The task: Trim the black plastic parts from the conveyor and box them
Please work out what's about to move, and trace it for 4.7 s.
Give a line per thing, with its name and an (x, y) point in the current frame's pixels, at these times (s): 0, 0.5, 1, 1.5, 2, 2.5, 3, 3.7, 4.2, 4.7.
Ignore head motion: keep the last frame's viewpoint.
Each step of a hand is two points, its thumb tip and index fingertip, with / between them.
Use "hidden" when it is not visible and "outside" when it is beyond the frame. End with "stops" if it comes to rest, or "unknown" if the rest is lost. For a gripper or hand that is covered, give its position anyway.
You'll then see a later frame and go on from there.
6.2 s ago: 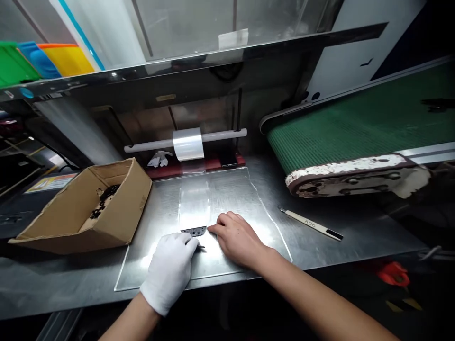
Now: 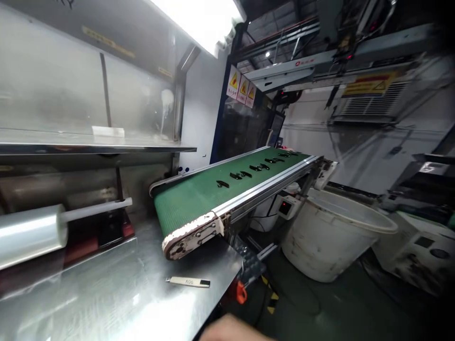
black plastic part: (223, 184) (192, 242) outside outside outside outside outside hidden hidden outside
white utility knife: (188, 282) (188, 282) (188, 282) (188, 282) (188, 282) (188, 282) (188, 282) (188, 282) (188, 282) (183, 271)
right hand: (209, 321)/(209, 312) (205, 186)/(207, 180) outside outside outside outside outside outside unknown

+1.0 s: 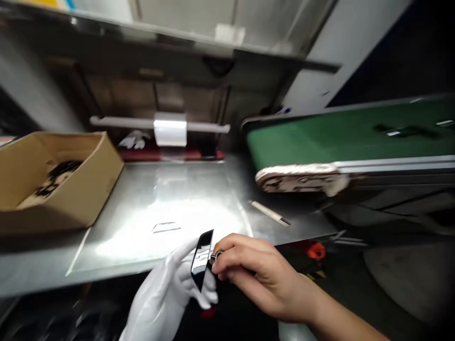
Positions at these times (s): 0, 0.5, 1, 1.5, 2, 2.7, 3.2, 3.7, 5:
black plastic part: (202, 259) (185, 305) (190, 294) (186, 323) (189, 327) outside (172, 321) (176, 296) (164, 290)
white utility knife: (270, 213) (270, 213) (270, 213) (270, 213) (270, 213) (270, 213) (270, 213) (262, 207) (197, 296)
black plastic sprue: (218, 256) (195, 289) (201, 285) (195, 295) (200, 297) (206, 298) hidden hidden hidden
left hand: (181, 265)/(192, 254) (173, 293)/(196, 271) (174, 284)/(202, 268) (177, 304)/(194, 277) (190, 321)/(204, 300) (167, 319)/(190, 310) unknown
right hand: (229, 275)/(215, 281) (203, 299)/(195, 300) (208, 292)/(202, 284) (210, 307)/(196, 300) (194, 313)/(201, 314) (202, 315)/(201, 309) (33, 176)/(22, 153) (263, 212)/(262, 209) (210, 298)/(195, 297)

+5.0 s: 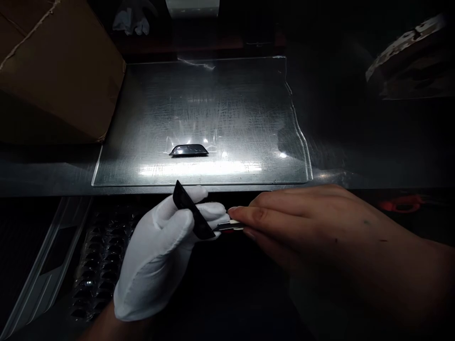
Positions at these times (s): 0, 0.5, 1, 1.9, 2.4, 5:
black plastic part: (193, 211) (192, 213) (202, 241) (203, 252) (198, 258) (223, 241)
white utility knife: (233, 225) (236, 229) (226, 213) (256, 198) (256, 192) (348, 134)
left hand: (191, 202)/(195, 181) (194, 206)/(196, 190) (216, 227)/(232, 221) (224, 246)/(231, 235) (197, 240)/(227, 237) (213, 229)/(229, 212)
right hand: (256, 234)/(234, 230) (258, 241)/(230, 231) (257, 220)/(219, 200) (251, 213)/(221, 196) (270, 203)/(244, 181) (360, 135)/(355, 132)

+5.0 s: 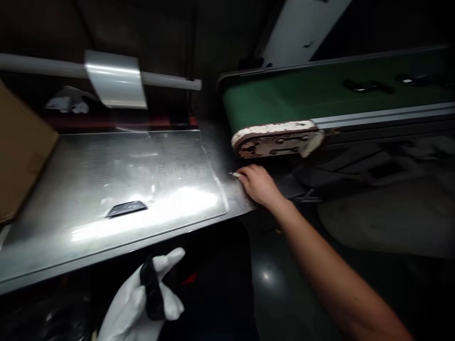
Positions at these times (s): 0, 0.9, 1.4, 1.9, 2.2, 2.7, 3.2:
black plastic part: (151, 289) (112, 311) (126, 305) (127, 311) (130, 310) (125, 313) (131, 303)
white utility knife: (239, 176) (136, 286) (147, 288) (151, 295) (153, 307) (150, 289) (159, 276)
left hand: (141, 280)/(160, 257) (101, 307)/(137, 268) (118, 297)/(154, 257) (119, 298)/(156, 264) (121, 298)/(153, 275) (113, 302)/(151, 262) (124, 290)/(156, 253)
right hand: (243, 176)/(242, 174) (150, 292)/(117, 291) (160, 289)/(143, 302) (164, 294)/(152, 300) (166, 303)/(144, 309) (163, 293)/(142, 292) (167, 285)/(152, 278)

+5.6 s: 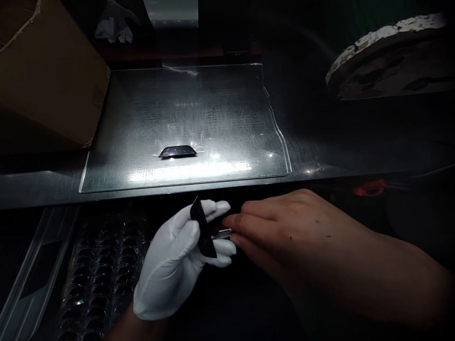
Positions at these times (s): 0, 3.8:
black plastic part: (203, 228) (264, 222)
white utility knife: (225, 233) (354, 149)
red air blow gun: (370, 189) (386, 193)
left hand: (200, 215)/(215, 203) (264, 216)/(273, 202)
right hand: (239, 239)/(248, 251) (366, 186)/(357, 183)

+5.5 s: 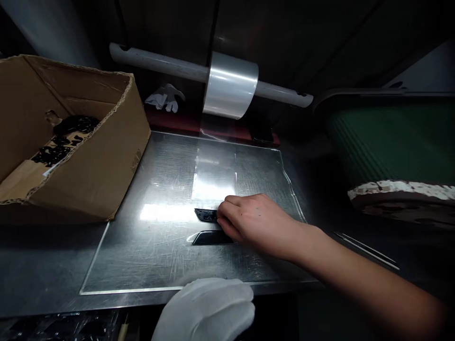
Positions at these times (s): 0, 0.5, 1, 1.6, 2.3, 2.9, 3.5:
black plastic part: (212, 238) (212, 238) (212, 238) (212, 238) (212, 238) (220, 233) outside
white utility knife: (368, 250) (370, 244) (374, 237) (219, 214) (280, 231) (371, 259) (371, 259)
right hand: (223, 218)/(227, 221) (332, 233)/(324, 232) (374, 241)/(363, 235) (227, 225)/(206, 217) (309, 239)/(284, 229) (292, 237)/(276, 225) (252, 245)/(235, 231)

